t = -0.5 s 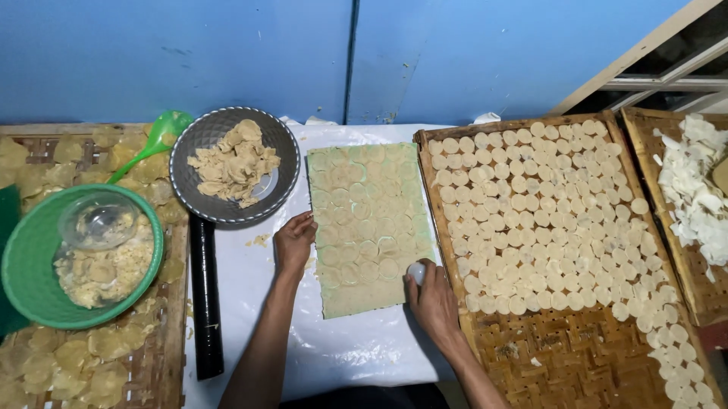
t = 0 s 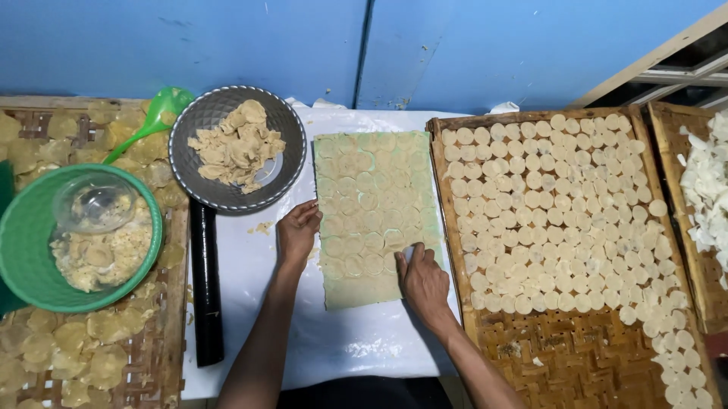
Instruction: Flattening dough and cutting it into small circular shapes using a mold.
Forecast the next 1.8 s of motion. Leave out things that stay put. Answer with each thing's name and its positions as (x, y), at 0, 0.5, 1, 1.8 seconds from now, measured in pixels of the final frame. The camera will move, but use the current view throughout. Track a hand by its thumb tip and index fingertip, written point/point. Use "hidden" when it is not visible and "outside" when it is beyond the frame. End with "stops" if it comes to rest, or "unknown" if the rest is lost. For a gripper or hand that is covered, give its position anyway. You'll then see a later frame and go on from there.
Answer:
small round white plastic mold: (409, 253) (427, 253) (431, 252) (415, 301)
right hand: (397, 255)/(416, 250) (418, 256)/(429, 246) (420, 253)/(439, 246) (414, 298)/(419, 293)

